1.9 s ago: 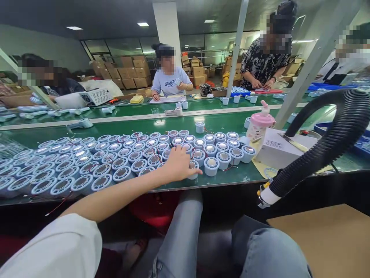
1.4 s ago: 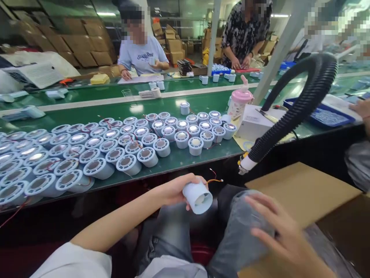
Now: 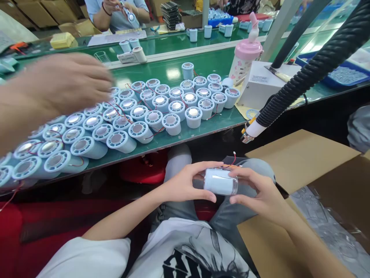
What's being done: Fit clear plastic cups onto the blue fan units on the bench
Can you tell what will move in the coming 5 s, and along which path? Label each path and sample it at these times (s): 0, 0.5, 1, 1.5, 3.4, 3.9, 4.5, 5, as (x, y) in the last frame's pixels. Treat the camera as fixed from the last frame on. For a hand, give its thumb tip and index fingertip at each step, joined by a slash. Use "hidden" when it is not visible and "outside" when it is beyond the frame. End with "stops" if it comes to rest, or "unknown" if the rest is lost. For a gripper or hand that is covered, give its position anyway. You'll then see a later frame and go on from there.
blue fan unit: (219, 181) (219, 184) (220, 185) (221, 186) hidden (192, 68) stops
clear plastic cup: (224, 183) (225, 185) (226, 186) (226, 187) hidden (192, 70) stops
blue fan unit: (172, 124) (172, 124) (172, 124) (172, 124) (172, 124) (168, 124) (200, 169) (210, 174)
clear plastic cup: hidden hidden hidden hidden hidden hidden (236, 174) (225, 180)
left hand: (219, 203)/(224, 164) (219, 208)/(227, 166) (217, 209)/(228, 169) (215, 210)/(229, 173) unknown
right hand: (229, 198)/(228, 178) (232, 192)/(229, 175) (233, 174)/(228, 178) (231, 169)/(220, 190) unknown

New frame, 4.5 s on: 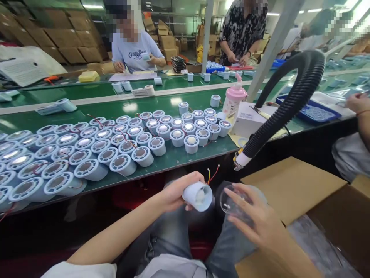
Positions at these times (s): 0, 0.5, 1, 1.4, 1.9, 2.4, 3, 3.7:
blue fan unit: (198, 195) (208, 201) (215, 209) (214, 205) (215, 209) (215, 211) (217, 214) (214, 206)
clear plastic cup: (233, 202) (222, 208) (220, 210) (219, 206) (219, 209) (220, 212) (222, 215) (218, 208)
left hand: (201, 176)/(203, 184) (215, 223)/(217, 184) (217, 230)/(224, 197) (216, 224)/(219, 189) (214, 235)/(223, 193) (213, 239)/(224, 196) (212, 243)/(226, 199) (215, 224)/(218, 192)
right hand: (236, 214)/(228, 192) (225, 207)/(225, 219) (233, 203)/(230, 215) (226, 222)/(224, 203) (227, 226)/(225, 202) (230, 214)/(226, 203) (231, 198)/(225, 220) (231, 219)/(227, 202)

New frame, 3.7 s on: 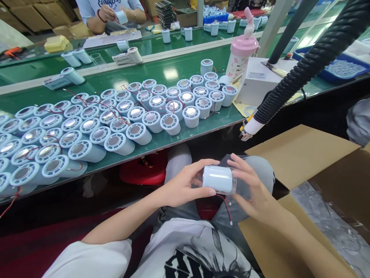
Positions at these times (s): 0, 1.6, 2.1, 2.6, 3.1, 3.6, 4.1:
blue fan unit: (218, 179) hidden (176, 55) stops
clear plastic cup: (223, 181) hidden (176, 59) stops
blue fan unit: (171, 124) (171, 124) (169, 125) (203, 168) (204, 177) (212, 173) (215, 170)
clear plastic cup: hidden hidden hidden hidden (224, 171) (228, 177) (225, 171)

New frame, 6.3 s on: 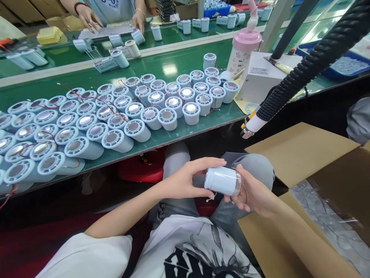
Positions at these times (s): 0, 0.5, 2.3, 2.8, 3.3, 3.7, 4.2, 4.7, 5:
blue fan unit: (221, 181) (221, 177) (172, 29) (182, 49) stops
clear plastic cup: (227, 182) (226, 178) (173, 35) (182, 53) stops
blue fan unit: (168, 118) (168, 118) (168, 118) (160, 117) (189, 150) (207, 172) (217, 172) (220, 172) (222, 176)
clear plastic cup: hidden hidden hidden hidden (247, 172) (228, 165) (223, 173) (224, 174) (228, 178)
left hand: (214, 202)/(228, 165) (220, 196)/(224, 161) (188, 41)/(180, 40) (184, 101)/(162, 104) (189, 138)/(194, 141) (215, 171)/(218, 170) (220, 193)/(227, 162) (221, 189)/(224, 157) (221, 200)/(231, 158)
right hand: (232, 162)/(222, 184) (244, 168)/(222, 171) unknown

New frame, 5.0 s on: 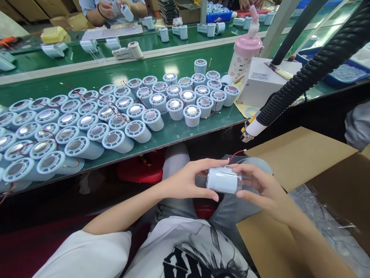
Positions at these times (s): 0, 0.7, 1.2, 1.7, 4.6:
blue fan unit: (222, 180) (223, 183) (225, 185) (223, 181) (201, 64)
clear plastic cup: (228, 181) (228, 184) (230, 186) (228, 182) (201, 66)
blue fan unit: (153, 120) (153, 120) (153, 120) (153, 120) (169, 130)
left hand: (220, 204)/(231, 162) (219, 203)/(231, 165) (218, 206)/(232, 169) (221, 200)/(227, 166) (172, 127)/(169, 127)
right hand: (235, 191)/(231, 172) (238, 177)/(231, 172) (236, 167)/(229, 185) (243, 176)/(225, 178) unknown

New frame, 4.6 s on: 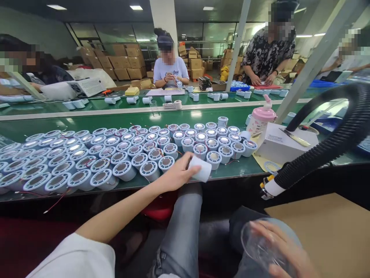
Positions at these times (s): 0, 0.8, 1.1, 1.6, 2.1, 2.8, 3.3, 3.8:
blue fan unit: (199, 169) (229, 223) (232, 223) (235, 223) (237, 229) (239, 232) (241, 234) (241, 229)
clear plastic cup: hidden (251, 231) (243, 230) (240, 227) (243, 233) (245, 237) (246, 238) (245, 233)
left hand: (203, 167)/(199, 166) (238, 225)/(240, 220) (238, 253)/(241, 216) (237, 247)/(238, 208) (234, 258)/(246, 212) (235, 260)/(248, 215) (238, 260)/(249, 219) (238, 249)/(244, 208)

